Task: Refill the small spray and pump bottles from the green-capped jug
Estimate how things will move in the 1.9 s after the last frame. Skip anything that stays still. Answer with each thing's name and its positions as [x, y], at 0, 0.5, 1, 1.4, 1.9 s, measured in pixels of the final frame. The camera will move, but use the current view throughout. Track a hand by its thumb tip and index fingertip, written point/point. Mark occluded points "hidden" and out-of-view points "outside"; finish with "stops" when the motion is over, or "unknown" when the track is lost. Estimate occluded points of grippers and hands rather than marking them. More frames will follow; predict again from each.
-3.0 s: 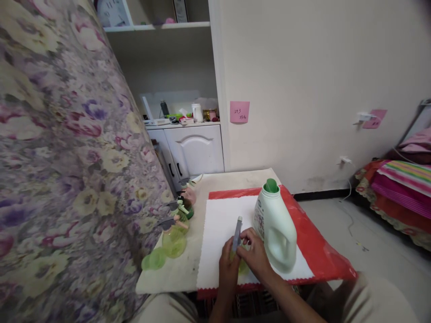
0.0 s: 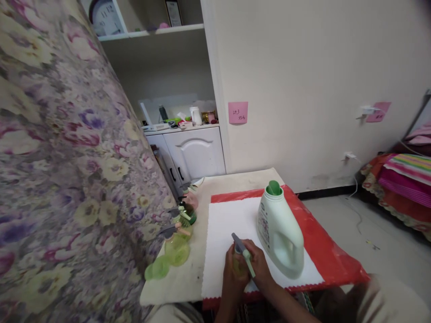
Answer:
yellow-green spray bottle: [240, 266] [240, 263] [245, 274] [257, 287] [327, 291]
gray and mint spray head: [242, 249] [241, 248] [242, 249] [250, 253] [342, 259]
right hand: [237, 254]/[233, 242] [236, 253]/[234, 241] [242, 259]/[241, 248] [259, 312]/[255, 256] [327, 308]/[315, 255]

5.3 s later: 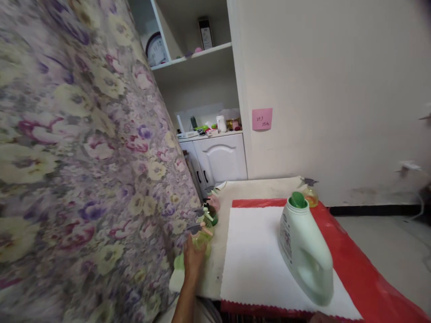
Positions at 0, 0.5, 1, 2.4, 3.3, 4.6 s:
yellow-green spray bottle: [201, 247] [233, 268] [275, 306] [283, 315] [283, 318] [280, 294]
gray and peach spray head: [197, 228] [224, 237] [260, 257] [267, 260] [265, 260] [226, 227]
left hand: [203, 243]/[195, 235] [233, 259]/[223, 246] [256, 270]/[260, 260] [263, 268]/[270, 263] [263, 270]/[268, 263] [228, 233]/[222, 225]

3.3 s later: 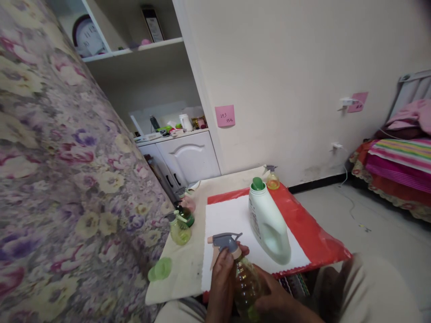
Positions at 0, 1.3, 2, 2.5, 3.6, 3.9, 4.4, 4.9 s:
yellow-green spray bottle: [248, 286] [250, 269] [245, 245] stops
gray and peach spray head: [226, 242] [190, 224] [217, 231] [218, 235] stops
pale green detergent jug: [269, 222] [269, 222] [269, 222] [269, 222] [266, 221] [267, 221] [270, 214] [298, 233]
left hand: [232, 254]/[237, 246] [197, 230]/[192, 225] [220, 238]/[217, 244] [220, 241]/[217, 243] [217, 241]/[215, 243] [217, 242]/[215, 243] [216, 243]/[214, 243] [213, 244]/[213, 244]
right hand: [258, 315]/[239, 269] [255, 298]/[249, 257] [245, 259]/[250, 233] [251, 266]/[257, 240] [268, 229]/[274, 232] [268, 230]/[275, 237] [275, 219]/[286, 231] [297, 226]/[298, 222]

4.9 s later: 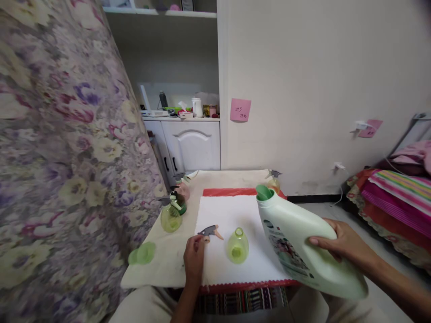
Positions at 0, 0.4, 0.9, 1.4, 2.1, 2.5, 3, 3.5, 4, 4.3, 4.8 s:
pale green detergent jug: [306, 246] [312, 255] [312, 250] [310, 247] [311, 241] stops
left hand: [205, 239]/[205, 238] [241, 239]/[239, 225] [242, 236]/[244, 228] stops
right hand: [306, 239]/[305, 234] [305, 251]/[301, 239] [303, 252]/[301, 240] [298, 248]/[298, 235] [298, 244]/[299, 231] stops

